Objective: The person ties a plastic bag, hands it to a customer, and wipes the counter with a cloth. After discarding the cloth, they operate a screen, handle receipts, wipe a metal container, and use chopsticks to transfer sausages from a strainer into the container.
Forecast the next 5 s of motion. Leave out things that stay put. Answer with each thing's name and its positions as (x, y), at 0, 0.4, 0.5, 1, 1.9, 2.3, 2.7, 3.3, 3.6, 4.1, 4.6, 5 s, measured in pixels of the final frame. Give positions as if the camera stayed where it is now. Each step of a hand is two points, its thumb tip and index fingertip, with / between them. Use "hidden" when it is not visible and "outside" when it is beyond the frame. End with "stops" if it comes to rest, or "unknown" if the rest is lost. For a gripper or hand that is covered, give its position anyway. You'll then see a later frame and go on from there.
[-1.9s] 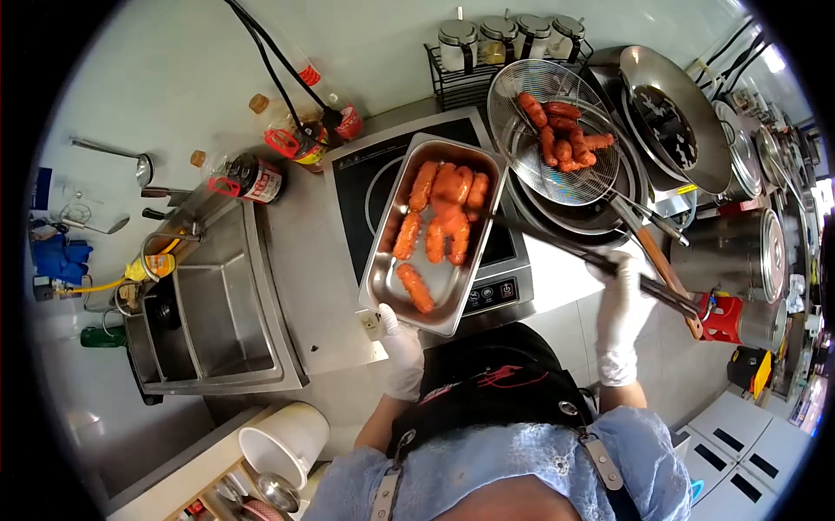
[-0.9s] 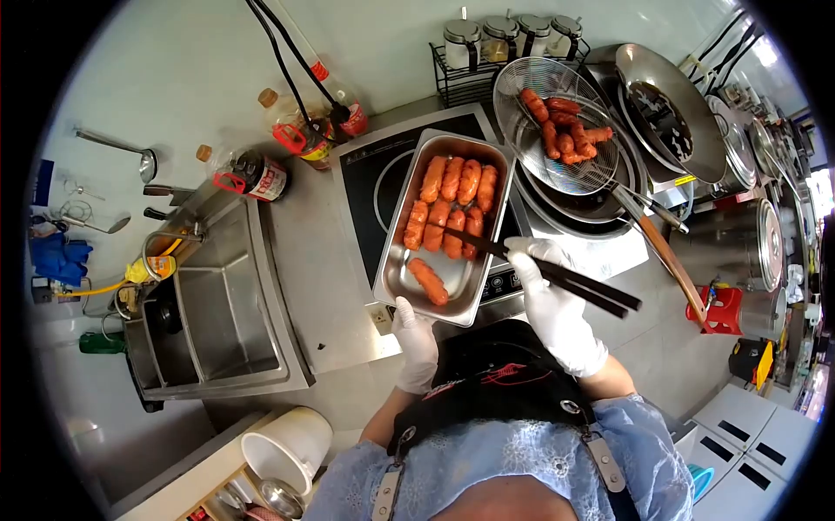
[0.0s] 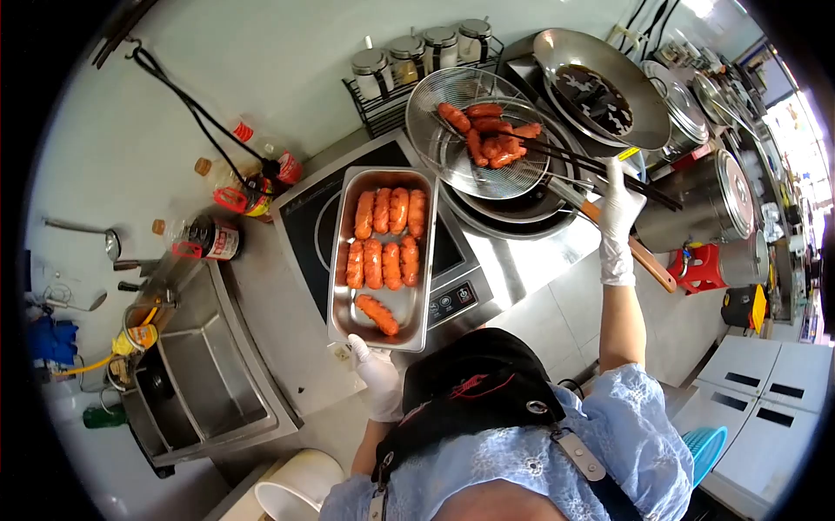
long black chopsticks: (587, 164) (555, 261) (521, 293) (455, 301) (449, 273) (446, 305) (443, 329) (449, 303) (456, 319) (442, 319) (489, 300) (491, 289)
fried red sausage: (377, 314) (377, 314) (377, 314) (377, 314) (377, 314) (369, 310) (362, 309) stops
fried red sausage: (504, 143) (423, 253) (403, 299) (387, 312) stops
right hand: (614, 162)/(612, 162) (617, 253)/(605, 251) (573, 282)/(568, 280) (464, 307)/(460, 297) (469, 261)/(460, 260) (436, 313)/(435, 304) (435, 336)/(437, 327) (464, 292)/(459, 292) (465, 315)/(465, 315) (452, 318)/(450, 316) (507, 298)/(504, 294) (509, 281)/(504, 278)

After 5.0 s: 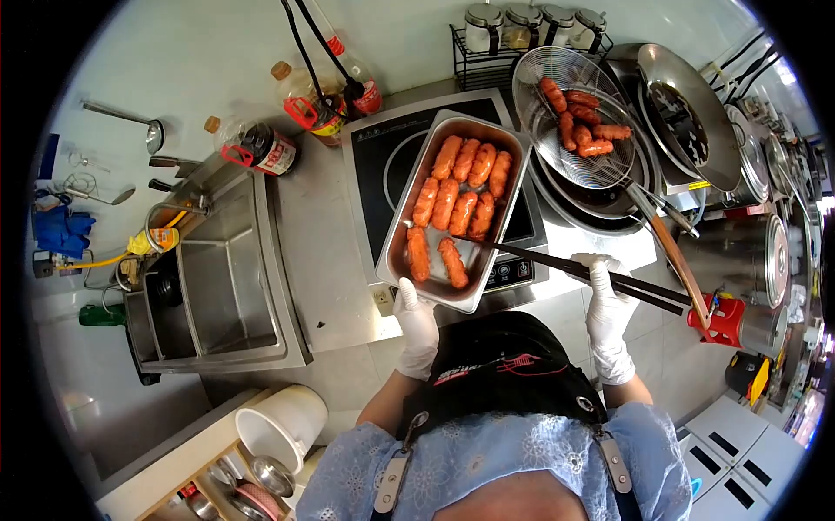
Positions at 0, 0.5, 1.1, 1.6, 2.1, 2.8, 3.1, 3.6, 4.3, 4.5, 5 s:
long black chopsticks: (574, 267) (574, 265) (553, 299) (545, 298) (541, 291) (536, 320) (568, 318) (687, 203) (671, 146) (673, 176) (673, 261)
fried red sausage: (595, 147) (595, 147) (595, 147) (595, 147) (595, 147) (595, 147) (595, 147) (595, 147) (599, 148) (605, 150) (540, 193)
right hand: (595, 264)/(588, 261) (579, 264)/(581, 265) (546, 309)/(552, 303) (543, 315)/(542, 303) (558, 293)/(558, 294) (529, 326)/(535, 318) (568, 329)/(574, 324) (702, 201)/(700, 200) (663, 137)/(662, 140) (686, 173)/(683, 171) (695, 272)/(692, 268)

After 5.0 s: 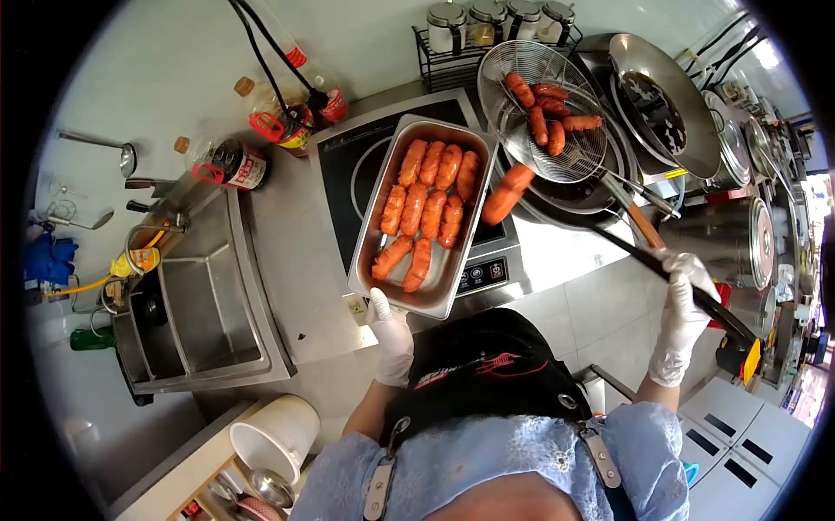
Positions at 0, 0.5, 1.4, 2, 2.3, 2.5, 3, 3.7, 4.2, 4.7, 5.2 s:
long black chopsticks: (646, 260) (529, 265) (673, 240) (619, 159) (615, 182) (584, 241) (480, 287) (645, 187) (636, 195) (569, 281) (679, 224)
fried red sausage: (508, 194) (429, 274) stops
fried red sausage: (538, 125) (538, 125) (538, 125) (539, 125) (523, 137) (429, 214) (375, 256) stops
fried red sausage: (556, 138) (556, 138) (556, 138) (556, 138) (556, 138) (556, 138) (556, 138) (556, 138) (556, 136) (437, 250) (437, 276)
right hand: (670, 271)/(667, 267) (511, 268)/(510, 261) (659, 219)/(652, 211) (627, 153)/(621, 151) (669, 199)/(658, 197) (624, 233)/(611, 232) (497, 297)/(491, 287) (652, 186)/(650, 178) (656, 194)/(652, 190) (592, 290)/(591, 282) (682, 215)/(676, 206)

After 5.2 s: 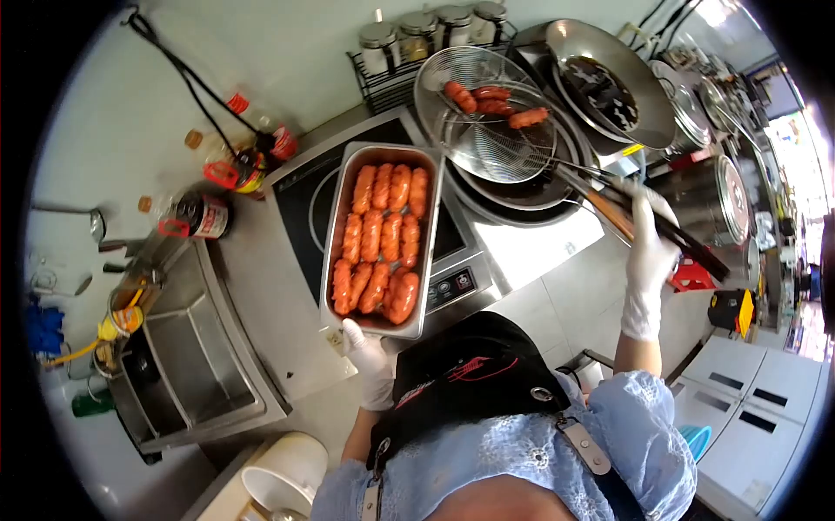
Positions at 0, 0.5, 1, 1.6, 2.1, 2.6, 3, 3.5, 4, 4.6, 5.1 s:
long black chopsticks: (633, 206) (592, 137) (580, 132) (617, 219) (505, 290) (594, 139) (547, 111) (549, 120) (531, 215) (606, 138) (560, 104)
fried red sausage: (527, 119) (527, 116) (525, 115) (485, 135) (386, 288) stops
fried red sausage: (459, 96) (459, 96) (459, 96) (459, 96) (459, 96) (459, 96) (459, 96) (452, 99) (405, 229) (395, 236) (395, 236)
fried red sausage: (492, 94) (492, 94) (492, 94) (492, 94) (492, 94) (492, 94) (492, 94) (492, 94) (492, 94) (492, 94) (493, 111)
right hand: (635, 196)/(628, 188) (599, 128)/(602, 129) (583, 128)/(585, 127) (637, 225)/(630, 213) (521, 291)/(517, 283) (603, 142)/(597, 130) (554, 105)/(547, 102) (593, 119)/(586, 116) (579, 197)/(568, 199) (609, 138)/(606, 131) (569, 102)/(565, 100)

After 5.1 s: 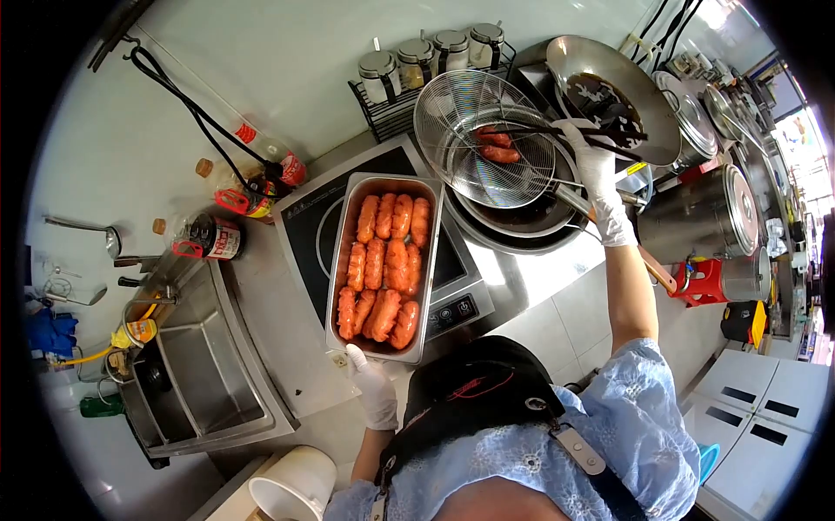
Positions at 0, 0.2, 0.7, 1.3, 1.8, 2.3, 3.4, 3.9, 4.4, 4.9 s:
long black chopsticks: (555, 130) (561, 133) (576, 141) (588, 152) (580, 164) (496, 224) (584, 151) (585, 174) (508, 200) (632, 215)
fried red sausage: (493, 137) (493, 141) (486, 129) (501, 136) (499, 127) (380, 203) (373, 213) stops
fried red sausage: (500, 154) (500, 154) (500, 154) (500, 154) (500, 154) (500, 154) (506, 144) (487, 138) (391, 209) (392, 209)
left hand: (349, 349)/(364, 342) (351, 347)/(366, 338) (353, 348)/(369, 346) (350, 347)/(364, 337) (350, 347)/(365, 339) (349, 348)/(368, 340) (349, 348)/(360, 335) (352, 347)/(367, 345) (351, 346)/(365, 336) (311, 357)/(321, 349)
right hand: (563, 128)/(559, 126) (558, 126)/(555, 126) (598, 137)/(595, 134) (593, 145)/(592, 143) (597, 160)/(589, 157) (516, 214)/(504, 215) (595, 147)/(593, 145) (626, 178)/(626, 169) (538, 186)/(526, 188) (672, 226)/(652, 218)

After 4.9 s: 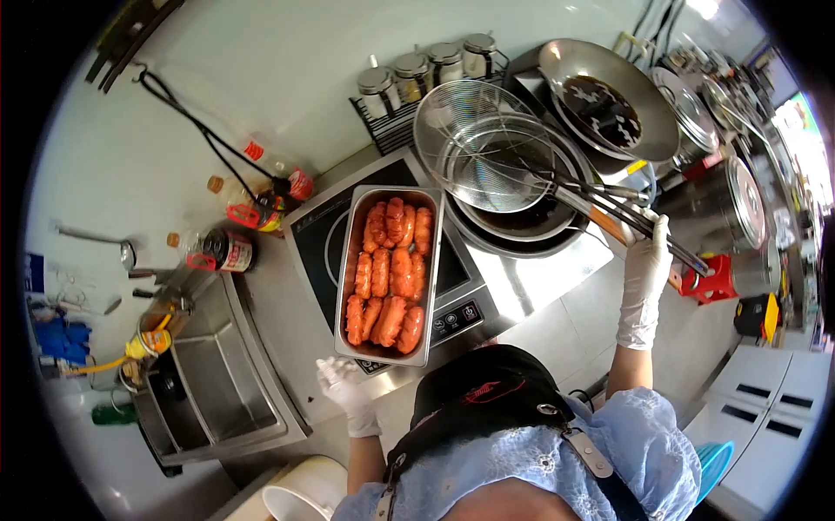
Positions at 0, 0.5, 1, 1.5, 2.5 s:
long black chopsticks: (626, 212) (643, 482) outside outside (515, 240)

